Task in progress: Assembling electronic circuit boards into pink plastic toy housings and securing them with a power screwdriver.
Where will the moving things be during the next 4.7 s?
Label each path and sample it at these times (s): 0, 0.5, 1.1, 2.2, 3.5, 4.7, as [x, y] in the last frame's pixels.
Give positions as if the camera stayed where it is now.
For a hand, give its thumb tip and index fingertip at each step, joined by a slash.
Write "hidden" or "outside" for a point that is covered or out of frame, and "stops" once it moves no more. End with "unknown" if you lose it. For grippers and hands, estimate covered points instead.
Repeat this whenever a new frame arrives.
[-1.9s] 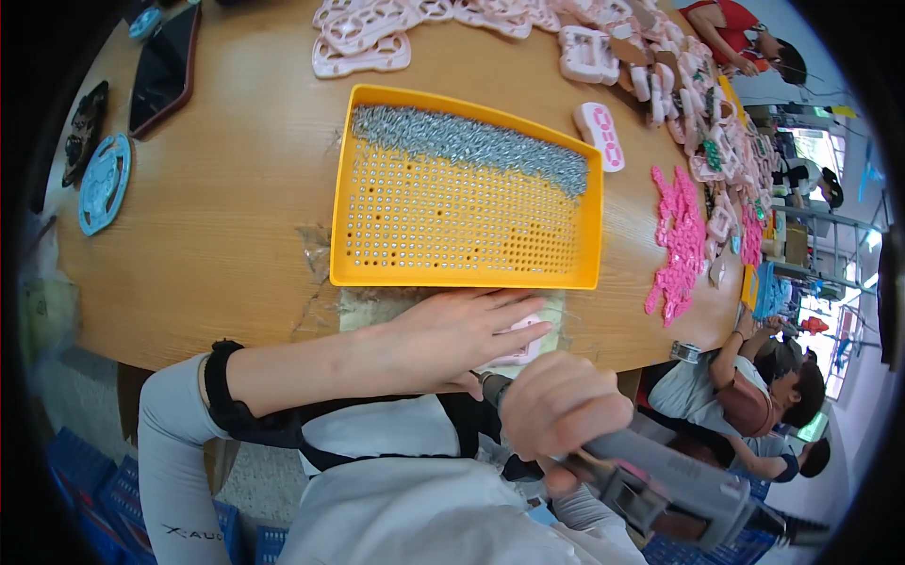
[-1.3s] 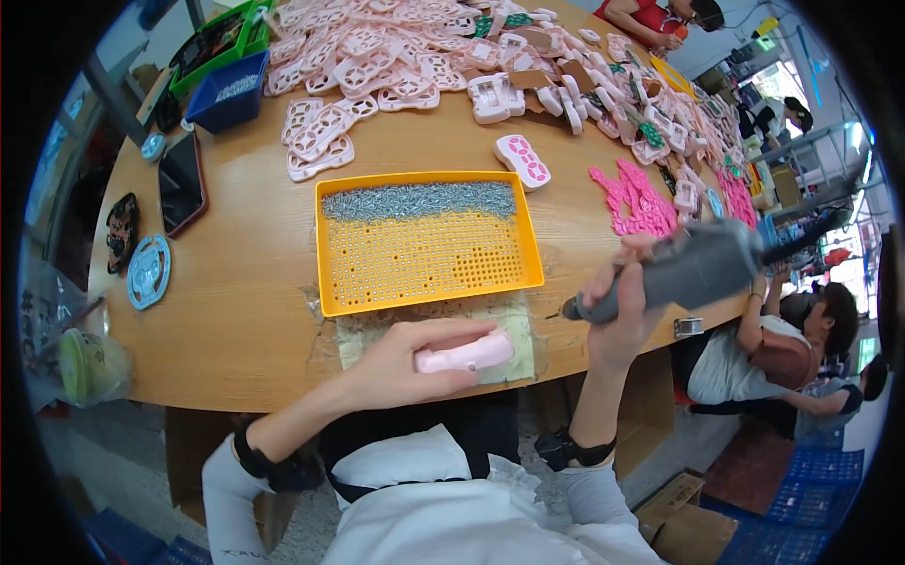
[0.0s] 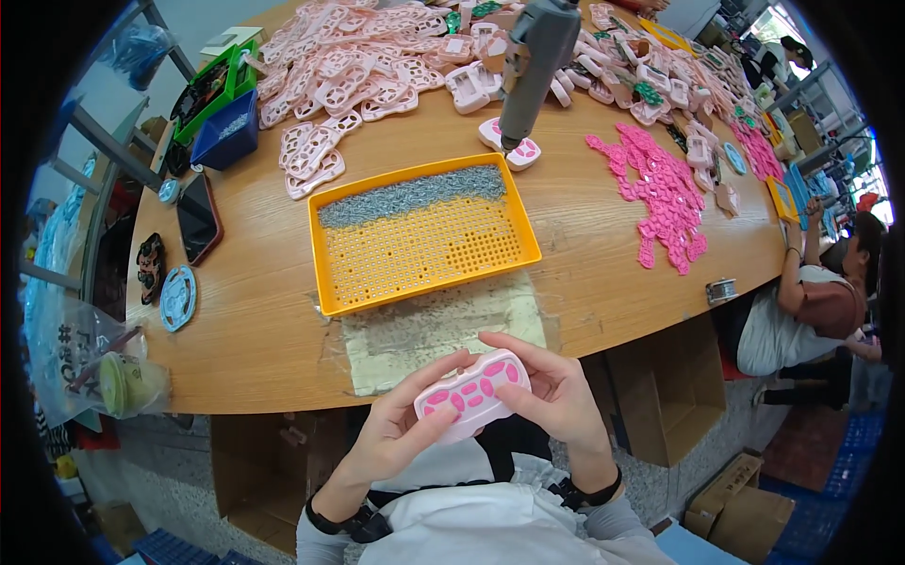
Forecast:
assembled pink toy controller: [472, 394] [463, 389] [441, 391] hidden hidden hidden
left hand: [449, 413]/[459, 355] [455, 406]/[459, 360] [420, 392]/[435, 365] [332, 437]/[326, 433] [353, 389]/[359, 372] [323, 358]/[329, 339]
right hand: [500, 390]/[483, 333] [476, 389]/[469, 346] [459, 377]/[443, 342] [497, 320]/[487, 313] unknown

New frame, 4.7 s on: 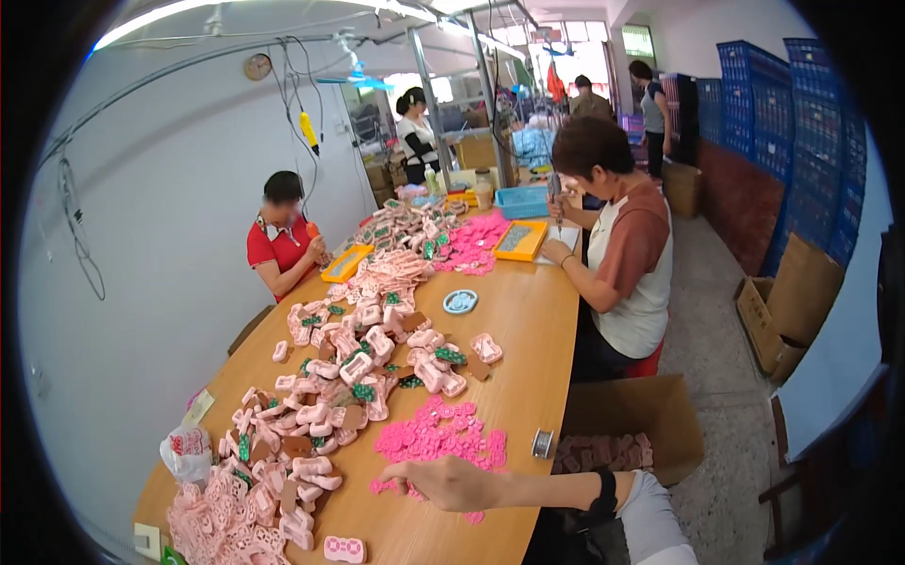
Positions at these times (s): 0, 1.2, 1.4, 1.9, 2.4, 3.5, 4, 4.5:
right hand: [409, 489]/[384, 480] [457, 412]/[465, 418] [414, 451]/[421, 455] unknown

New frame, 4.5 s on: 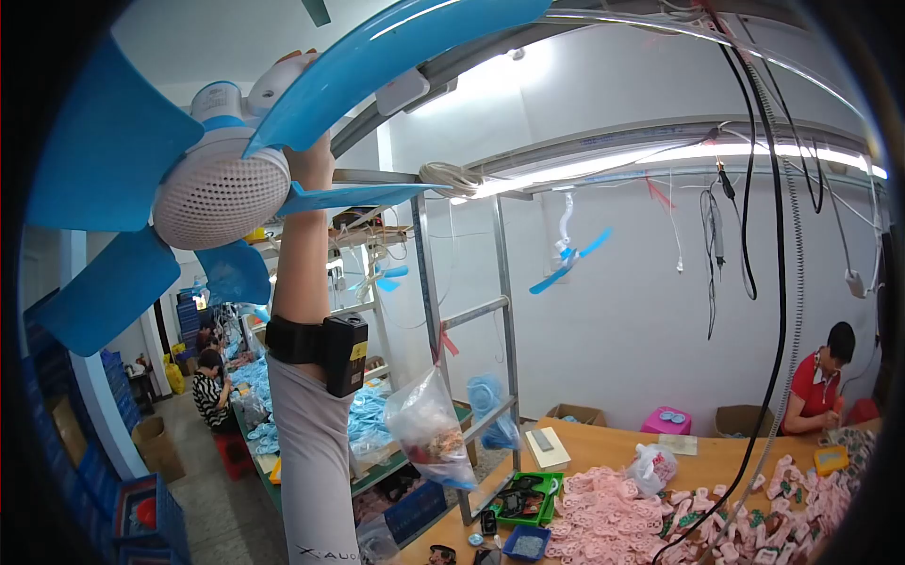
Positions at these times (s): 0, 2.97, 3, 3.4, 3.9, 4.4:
left hand: [168, 93]/[152, 97] outside outside outside outside outside

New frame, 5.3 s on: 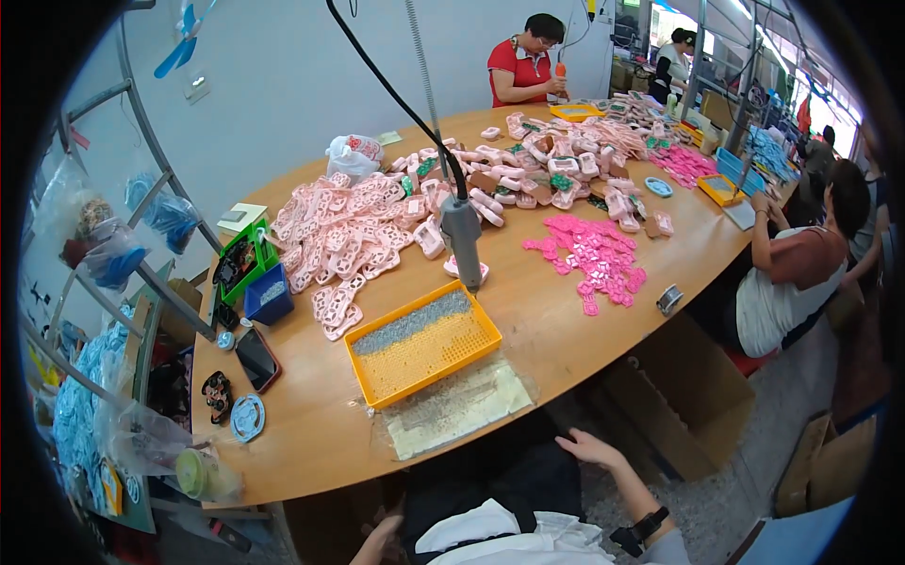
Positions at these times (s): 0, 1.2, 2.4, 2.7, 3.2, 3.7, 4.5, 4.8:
pink plastic housing shell: hidden hidden hidden hidden [489, 190] [550, 222] [500, 376] [468, 399]
green circuit board: hidden hidden hidden hidden hidden [528, 272] [428, 387] [421, 369]
left hand: [389, 500]/[398, 502] [397, 533]/[391, 523] [357, 486]/[356, 453] [367, 481]/[367, 445] [373, 474]/[372, 440] [367, 441]/[365, 427] [424, 396]/[419, 387] [413, 374]/[414, 368]
right hand: [550, 436]/[549, 432] [514, 342]/[516, 333] [511, 349]/[512, 345] [496, 250]/[498, 237] [508, 193]/[512, 185] [574, 219]/[569, 211] [530, 380]/[536, 367] [497, 417]/[501, 406]

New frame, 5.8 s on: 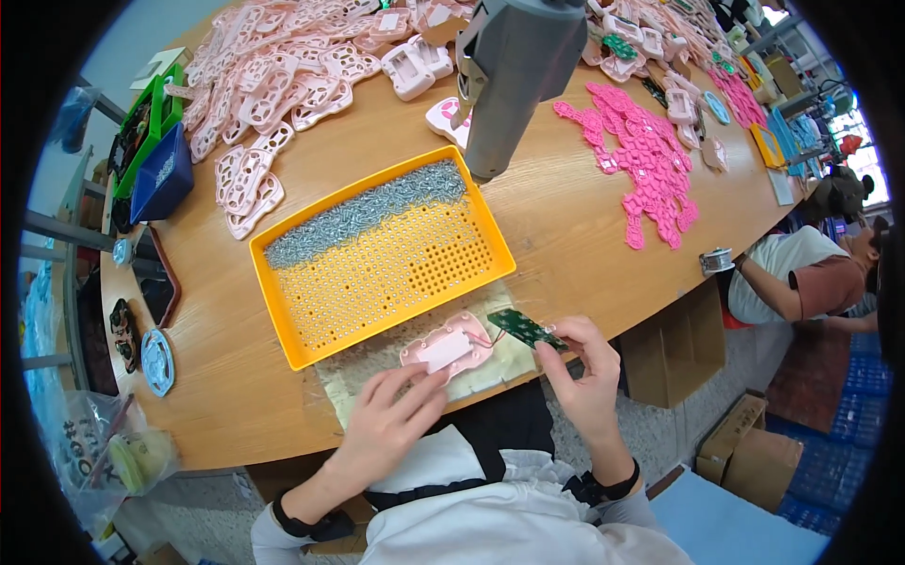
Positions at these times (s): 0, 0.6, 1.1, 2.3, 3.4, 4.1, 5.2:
green circuit board: [527, 331] [438, 368] [427, 368] [446, 361] [443, 356] [440, 359] [446, 352]
left hand: [425, 416]/[437, 393] [406, 389]/[411, 364] [409, 391]/[403, 376] [427, 373]/[430, 355] [411, 363]/[415, 352] [407, 369]/[411, 355] [420, 377]/[431, 344]
right hand: [538, 347]/[547, 330] [485, 359]/[473, 345] [471, 381]/[468, 363] [473, 387]/[471, 372] [486, 384]/[466, 367] [487, 384]/[461, 367] [478, 382]/[466, 372]

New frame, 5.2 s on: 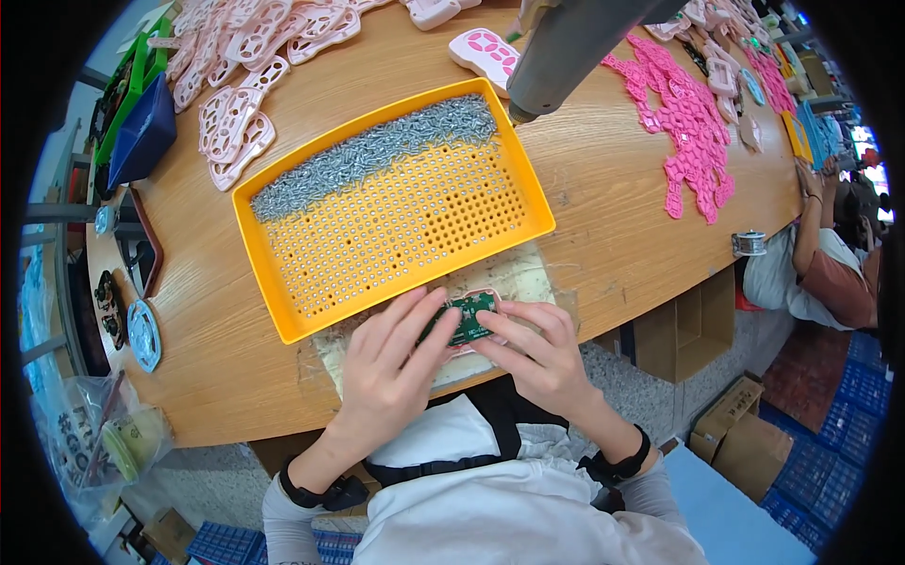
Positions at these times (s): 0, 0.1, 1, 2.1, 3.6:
gray power screwdriver: [568, 51] [568, 51] [568, 51] [745, 168] [546, 315]
pink plastic housing shell: [455, 323] [459, 323] [460, 326] [470, 333] [475, 339]
green circuit board: [461, 318] [464, 316] [456, 322] [468, 330] [472, 336]
left hand: [430, 346]/[446, 309] [451, 357]/[466, 315] [458, 364]/[476, 327] [461, 375]/[482, 333] [460, 381]/[481, 343]
right hand: [496, 352]/[483, 341] [496, 351]/[483, 341] [510, 347]/[492, 331] [838, 179]/[718, 84] outside/[591, 339]

